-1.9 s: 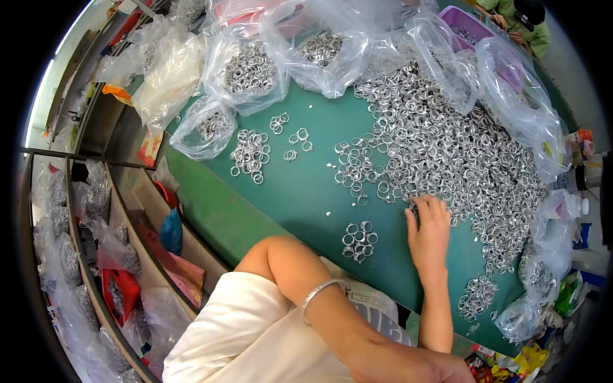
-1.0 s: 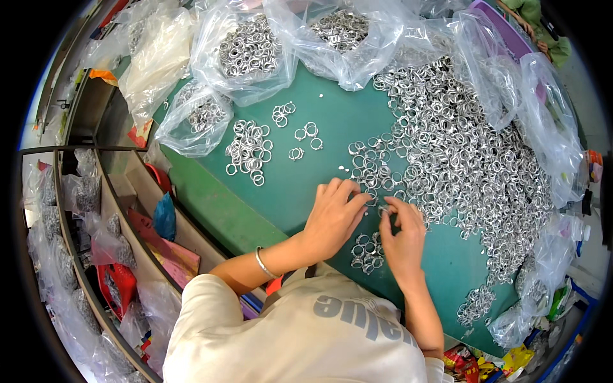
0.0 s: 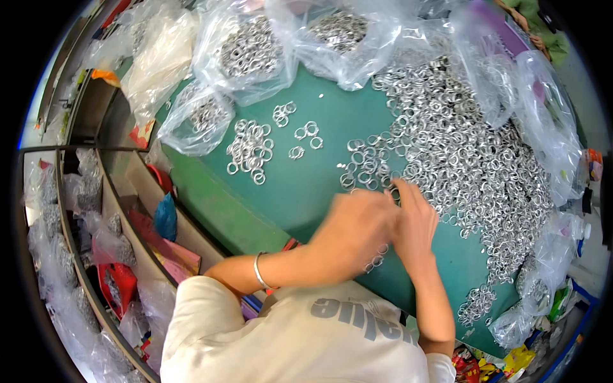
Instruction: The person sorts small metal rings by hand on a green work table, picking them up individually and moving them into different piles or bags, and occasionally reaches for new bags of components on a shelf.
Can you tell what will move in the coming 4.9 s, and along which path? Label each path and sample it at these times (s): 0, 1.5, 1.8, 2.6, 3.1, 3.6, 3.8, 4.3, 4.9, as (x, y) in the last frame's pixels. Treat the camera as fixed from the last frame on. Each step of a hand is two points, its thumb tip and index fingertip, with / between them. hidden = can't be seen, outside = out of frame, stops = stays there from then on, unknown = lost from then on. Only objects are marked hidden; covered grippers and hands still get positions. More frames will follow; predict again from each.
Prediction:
silver metal ring: hidden hidden hidden (391, 195) (402, 207) (404, 204) (400, 238) (416, 243) (474, 283)
silver metal ring: hidden hidden hidden (426, 227) (426, 227) (426, 227) (426, 227) (452, 263) (479, 302)
left hand: (385, 245)/(399, 227) (340, 202)/(347, 185) (348, 194)/(353, 177) (366, 204)/(374, 192) (397, 217)/(402, 205) (401, 213)/(403, 208) (405, 222)/(416, 218) (424, 247)/(433, 243) (448, 299)/(470, 283)
right hand: (391, 195)/(397, 184) (379, 192)/(383, 182) (381, 190)/(380, 181) (425, 249)/(423, 244) (429, 234)/(435, 228) (425, 234)/(434, 232) (429, 226)/(439, 223) (447, 267)/(452, 264) (467, 298)/(476, 290)

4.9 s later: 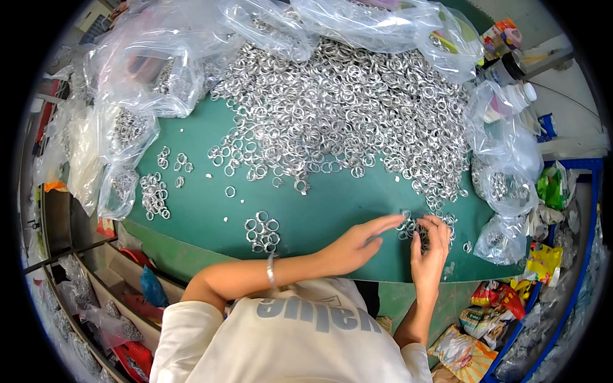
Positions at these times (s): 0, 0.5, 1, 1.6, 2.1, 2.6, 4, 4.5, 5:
silver metal ring: hidden hidden hidden (353, 184) (355, 209) (344, 234) stops
silver metal ring: hidden hidden hidden hidden hidden (357, 189) (347, 226) stops
silver metal ring: hidden hidden hidden hidden hidden hidden (351, 196) (381, 204) hidden
left hand: (380, 246)/(398, 217) (295, 182)/(300, 164) (301, 173)/(307, 153) (304, 184)/(308, 172) (302, 191)/(306, 172) (302, 179)/(304, 171) (329, 192)/(335, 179) (332, 192)/(333, 180) (330, 192)/(330, 187)
right hand: (414, 234)/(418, 221) (332, 191)/(336, 165) (341, 176)/(346, 159) (357, 187)/(358, 176) (357, 213)/(357, 206) (360, 191)/(365, 183) (357, 230)/(359, 224) (376, 209)/(377, 201) (369, 195)/(376, 187)

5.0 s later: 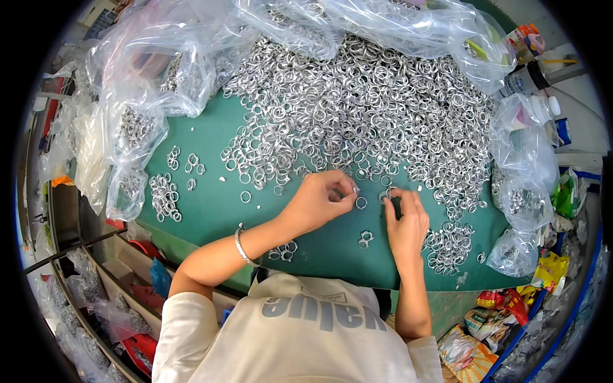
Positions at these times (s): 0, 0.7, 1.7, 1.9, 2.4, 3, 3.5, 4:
small clump of silver rings: (390, 193) (408, 200) hidden hidden hidden hidden hidden hidden
tangled silver rings: hidden hidden hidden (348, 170) (374, 185) (363, 194) (361, 204) (354, 216)
left hand: (350, 199)/(349, 194) (356, 184)/(359, 175) (339, 183)/(338, 159) (336, 176)/(334, 162) (329, 186)/(329, 169) (352, 210)/(353, 197) (349, 214)/(351, 205) (348, 220)/(341, 218)
right hand: (389, 202)/(396, 194) (405, 200)/(403, 187) (369, 182)/(375, 169) (353, 183)/(357, 166) (375, 178)/(368, 181) (369, 192)/(366, 185) (367, 199)/(362, 193) (358, 216)/(353, 206)

